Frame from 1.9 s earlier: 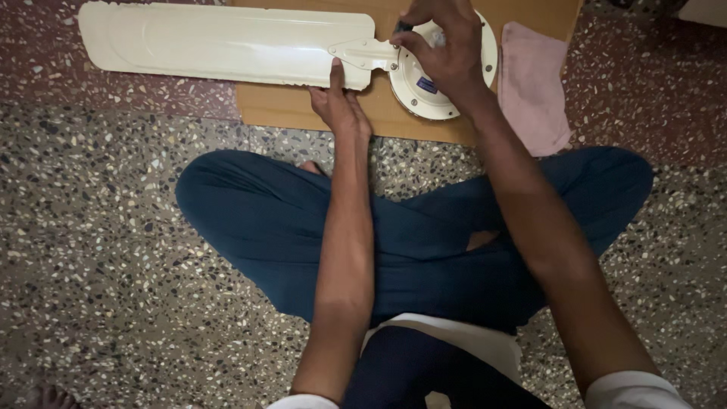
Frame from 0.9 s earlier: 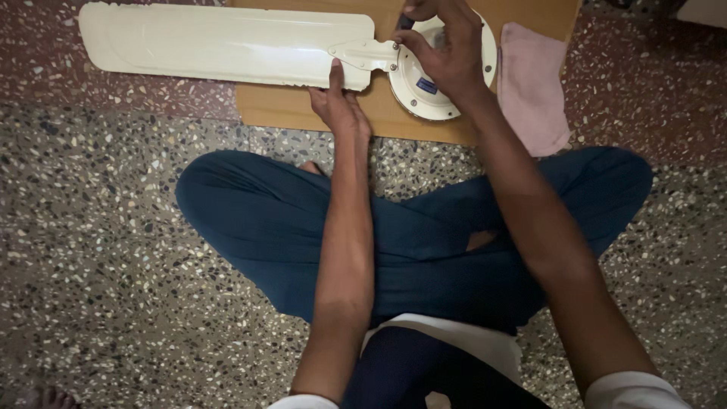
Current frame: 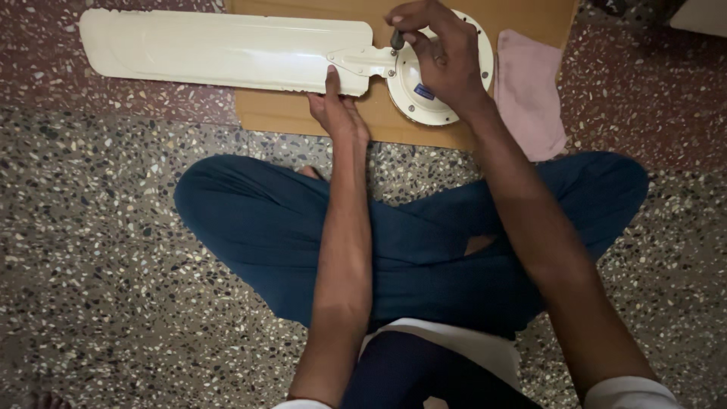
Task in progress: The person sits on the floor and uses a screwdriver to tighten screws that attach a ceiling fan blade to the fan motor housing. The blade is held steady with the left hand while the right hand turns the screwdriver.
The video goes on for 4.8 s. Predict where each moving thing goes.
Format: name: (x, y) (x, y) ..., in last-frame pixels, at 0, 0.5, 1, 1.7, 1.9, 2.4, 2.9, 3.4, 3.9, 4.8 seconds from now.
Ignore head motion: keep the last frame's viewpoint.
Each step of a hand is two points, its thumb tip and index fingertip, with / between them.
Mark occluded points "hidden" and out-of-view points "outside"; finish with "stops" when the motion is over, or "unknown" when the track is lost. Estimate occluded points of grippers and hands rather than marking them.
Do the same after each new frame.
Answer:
right hand: (410, 34)/(404, 23) (397, 40)/(412, 25) (406, 34)/(402, 23) (398, 41)/(408, 27) (402, 33)/(404, 23) (410, 34)/(401, 25) (393, 46)/(406, 27) (404, 38)/(401, 22) (394, 43)/(411, 22) (406, 33)/(405, 21)

